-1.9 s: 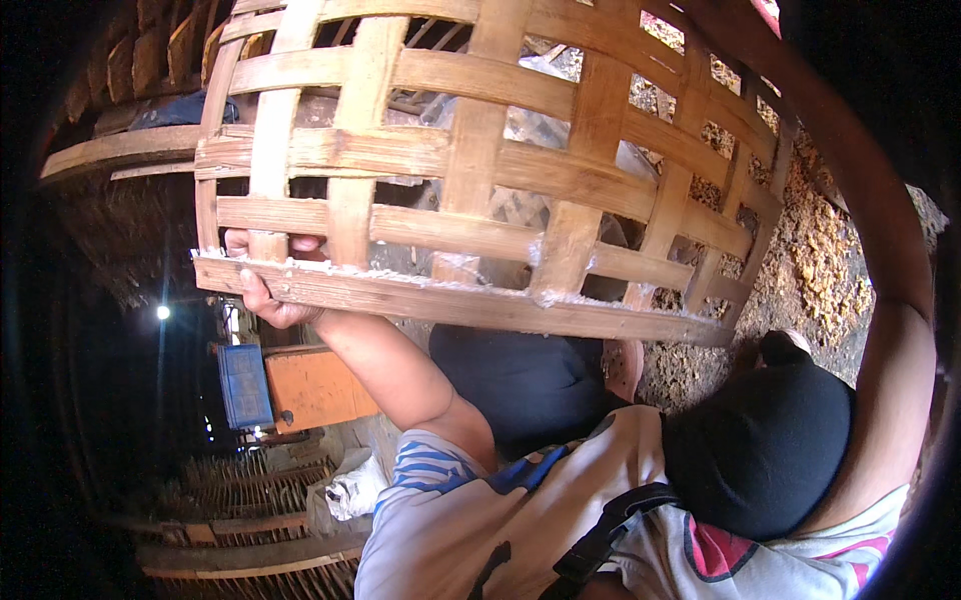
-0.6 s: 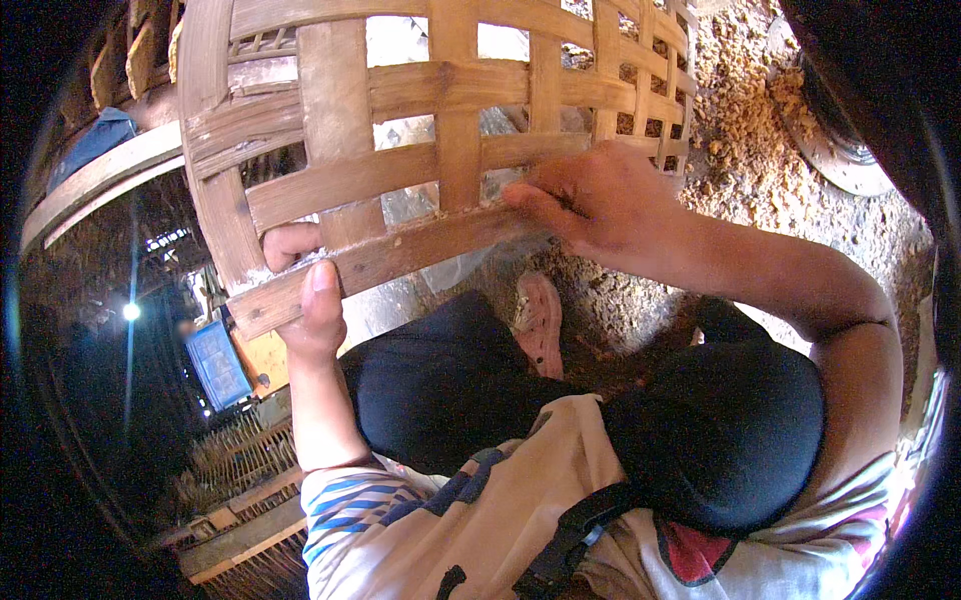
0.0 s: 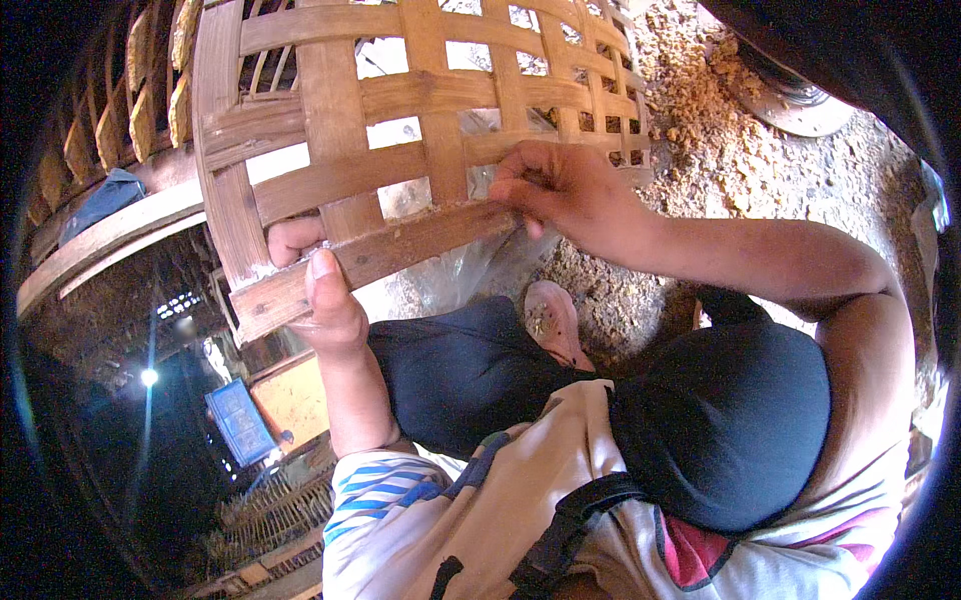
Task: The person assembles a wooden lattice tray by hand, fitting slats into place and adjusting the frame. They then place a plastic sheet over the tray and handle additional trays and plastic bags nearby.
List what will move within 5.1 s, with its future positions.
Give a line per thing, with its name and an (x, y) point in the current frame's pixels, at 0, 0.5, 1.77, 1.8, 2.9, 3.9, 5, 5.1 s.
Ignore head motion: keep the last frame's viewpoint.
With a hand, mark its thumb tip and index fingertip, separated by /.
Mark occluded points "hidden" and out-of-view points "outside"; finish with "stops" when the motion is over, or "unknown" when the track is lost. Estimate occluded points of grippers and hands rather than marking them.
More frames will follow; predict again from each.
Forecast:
woven bamboo lattice tray: (420, 90) (410, 91) (440, 91) (440, 93) (445, 82) (426, 80) stops
left hand: (329, 257)/(320, 233) (328, 244)/(333, 224) (326, 261)/(327, 226) (326, 260)/(327, 226) (320, 253)/(328, 213) (311, 257)/(322, 200) (328, 229)/(340, 189) (329, 236)/(344, 194)
right hand: (499, 194)/(506, 199) (528, 176)/(513, 166) (563, 223)/(575, 209) (577, 223)/(587, 210) (542, 151)/(566, 188) (486, 215)/(450, 194) (486, 216)/(502, 196) (551, 204)/(569, 187)

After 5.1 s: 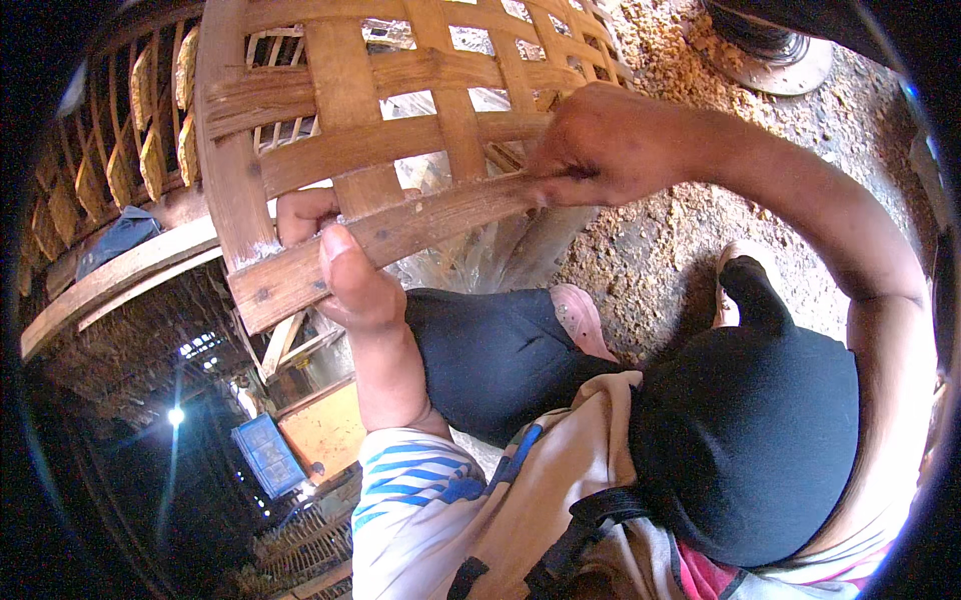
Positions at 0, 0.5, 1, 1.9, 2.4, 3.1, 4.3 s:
woven bamboo lattice tray: (413, 72) (438, 74) (428, 79) (417, 87) (421, 83) (420, 79) (416, 77)
left hand: (331, 232)/(345, 197) (314, 238)/(327, 192) (304, 252)/(289, 174) (301, 258)/(289, 181) (299, 259)/(288, 171) (297, 252)/(285, 168) (290, 246)/(287, 163)
right hand: (552, 188)/(568, 171) (636, 156)/(632, 153) (556, 160)/(585, 176) (611, 158)/(611, 156) (587, 157)/(587, 156) (598, 149)/(594, 152) (572, 133)/(552, 125)

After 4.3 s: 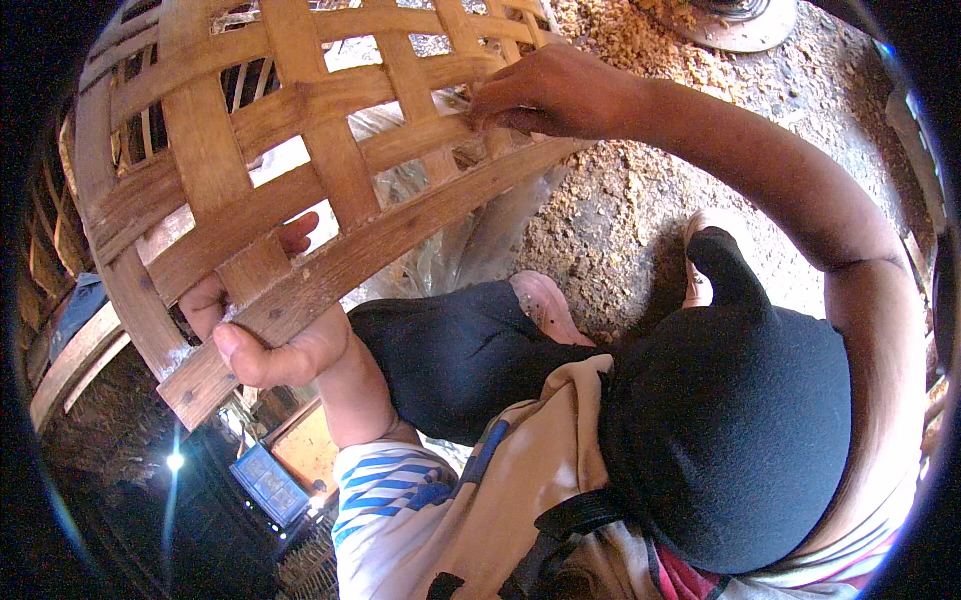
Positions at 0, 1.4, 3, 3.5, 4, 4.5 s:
woven bamboo lattice tray: (308, 102) (312, 104) (324, 121) (325, 115) (324, 112) (319, 121)
left hand: (211, 330)/(197, 229) (214, 328)/(215, 229) (210, 334)/(204, 243) (209, 322)/(197, 234) (204, 314)/(187, 245) (145, 302)/(146, 252)
right hand: (505, 122)/(480, 117) (454, 166)/(476, 183) (571, 158)/(564, 141) (575, 126)/(565, 124) (560, 136)/(552, 125) (564, 109)/(538, 68)

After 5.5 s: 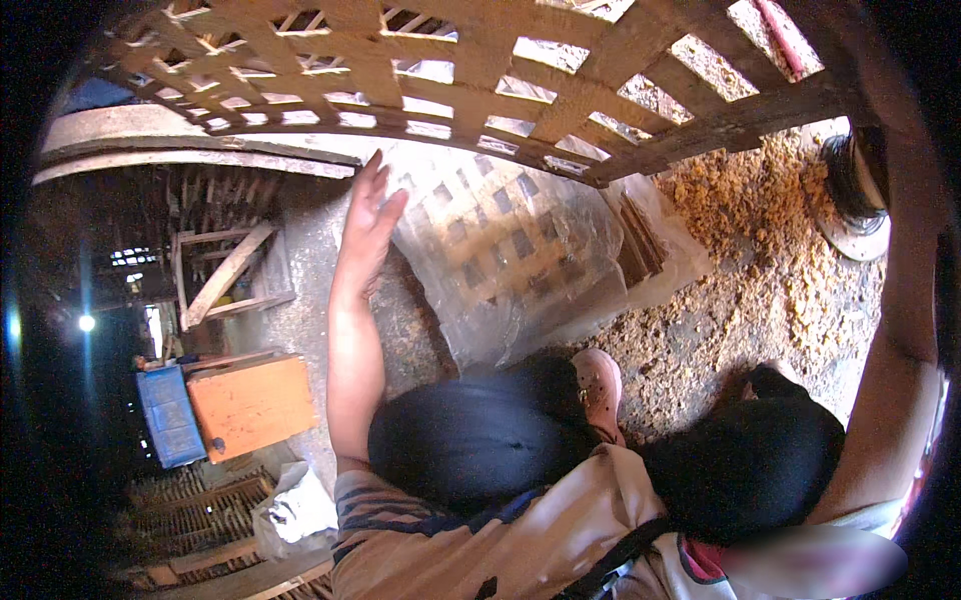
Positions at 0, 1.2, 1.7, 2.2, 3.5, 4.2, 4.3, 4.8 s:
woven bamboo lattice tray: (473, 52) (486, 196) (496, 197) (499, 189) (507, 183) (490, 141) stops
left hand: (402, 194)/(376, 158) (421, 259)/(443, 251) (402, 217)/(429, 206) (405, 216)/(437, 201) (420, 251)/(433, 241) (384, 233)/(393, 226) (389, 227)/(399, 220) (519, 207)/(521, 202)
right hand: outside (580, 193)/(597, 157) (584, 157)/(594, 127) (576, 131)/(576, 117) (605, 146)/(601, 133) unknown

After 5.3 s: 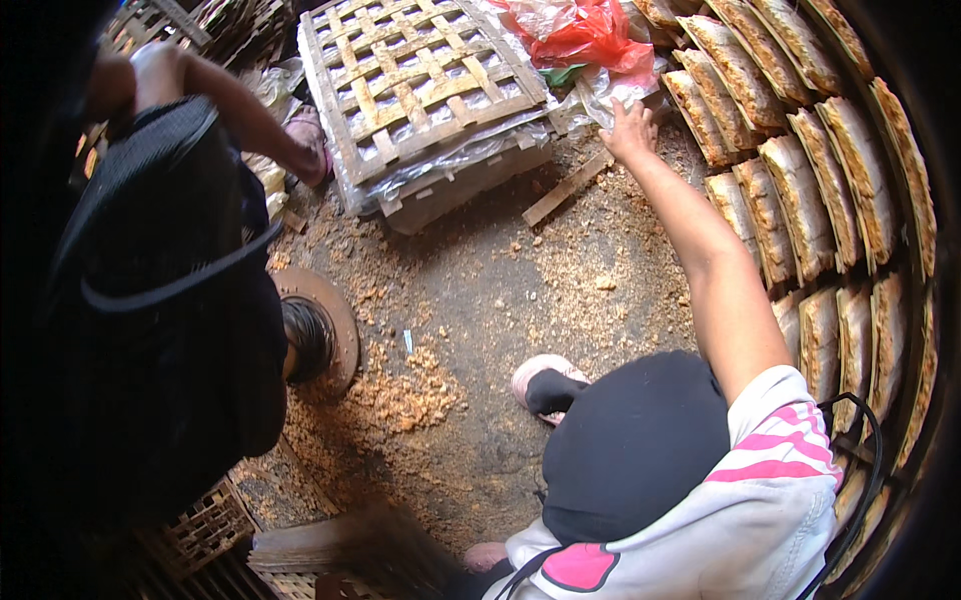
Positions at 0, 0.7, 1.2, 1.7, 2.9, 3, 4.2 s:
translucent plastic sheet: (608, 102) (570, 168) outside (291, 590) outside outside outside
left hand: (344, 577)/(343, 573) (383, 514)/(385, 507) (357, 547)/(269, 509) (246, 532)/(247, 530) (209, 567)/(186, 578) (211, 571)/(184, 586) unknown
right hand: (601, 132)/(612, 101) (518, 206)/(517, 208) (312, 519)/(313, 501) (352, 592)/(261, 553) (220, 552)/(216, 527) (224, 555)/(217, 533) outside

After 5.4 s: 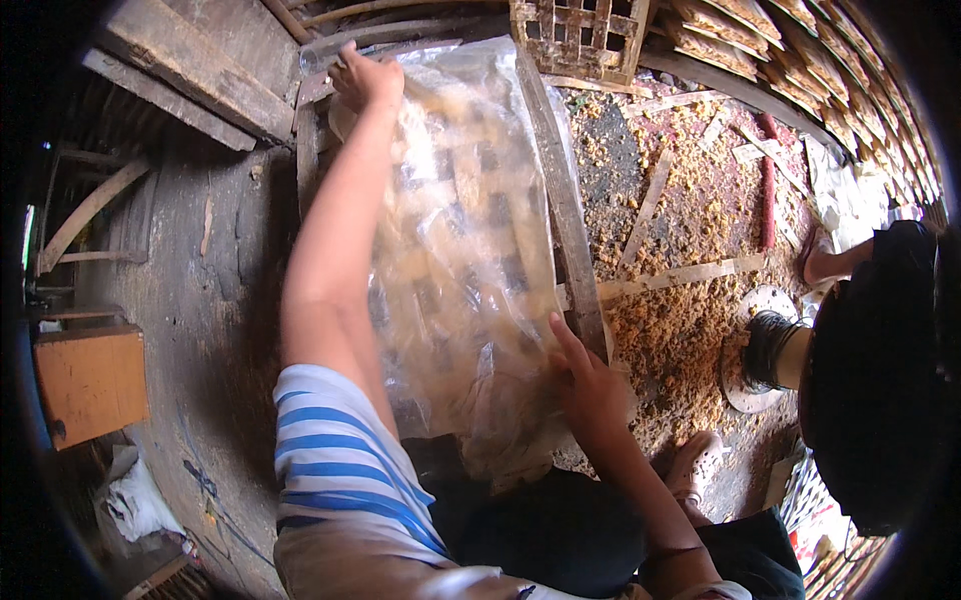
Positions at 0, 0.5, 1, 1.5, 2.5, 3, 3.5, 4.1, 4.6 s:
translucent plastic sheet: (466, 255) (448, 276) (421, 366) (433, 368) (517, 311) (564, 348) (608, 418) stops
left hand: (386, 58)/(353, 48) (383, 388)/(352, 362) (386, 410)/(363, 376) (374, 392)/(368, 370) (473, 286)/(459, 238) (456, 282)/(441, 237) (440, 281)/(432, 240) unknown
right hand: (559, 364)/(555, 322) (577, 327)/(571, 294) (580, 370)/(585, 319) (576, 385)/(573, 358) (552, 383)/(549, 352) (740, 384)/(746, 355) (826, 442)/(838, 409) (753, 439)/(803, 394) (770, 364)/(807, 341)

